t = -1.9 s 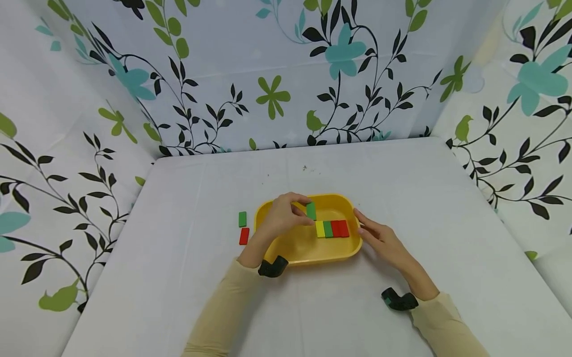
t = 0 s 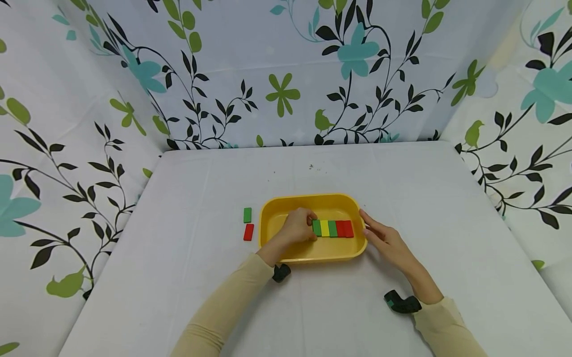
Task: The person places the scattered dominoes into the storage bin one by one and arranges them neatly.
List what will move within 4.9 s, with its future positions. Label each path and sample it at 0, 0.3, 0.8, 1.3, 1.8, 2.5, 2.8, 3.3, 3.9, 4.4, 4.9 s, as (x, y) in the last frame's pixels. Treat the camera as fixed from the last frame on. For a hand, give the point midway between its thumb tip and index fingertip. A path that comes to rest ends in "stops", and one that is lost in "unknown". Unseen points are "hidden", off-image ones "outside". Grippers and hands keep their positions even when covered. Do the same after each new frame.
left hand: (312, 228) (312, 229) (317, 223) (293, 205) (241, 228) stops

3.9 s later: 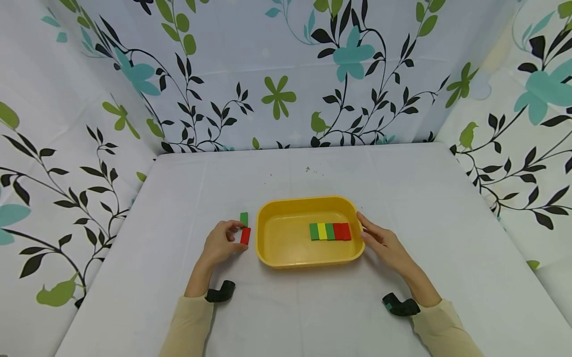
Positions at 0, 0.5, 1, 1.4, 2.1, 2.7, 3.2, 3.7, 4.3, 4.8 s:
red domino: (245, 236) (245, 236) (245, 233) (238, 224) (279, 214) (302, 219) (305, 229) stops
left hand: (240, 236) (242, 236) (241, 234) (236, 225) (275, 215) (297, 219) (299, 228) (299, 230) stops

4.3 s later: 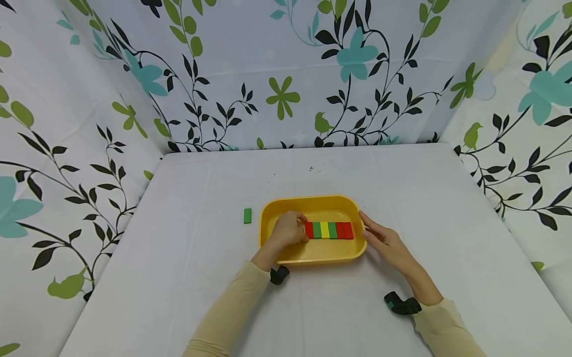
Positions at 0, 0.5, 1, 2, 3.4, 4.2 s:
green domino: (248, 215) (248, 215) (248, 215) (248, 215) (247, 216) (242, 201)
left hand: (303, 231) (304, 231) (312, 220) (241, 211) (243, 216) (242, 201)

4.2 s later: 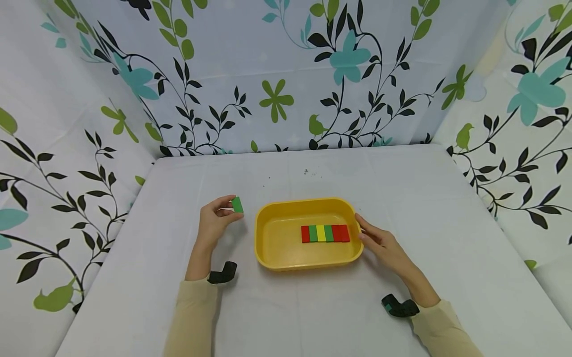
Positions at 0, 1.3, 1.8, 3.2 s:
green domino: (237, 205) (292, 221) (296, 231) (297, 235)
left hand: (236, 205) (290, 223) (293, 231) (294, 236)

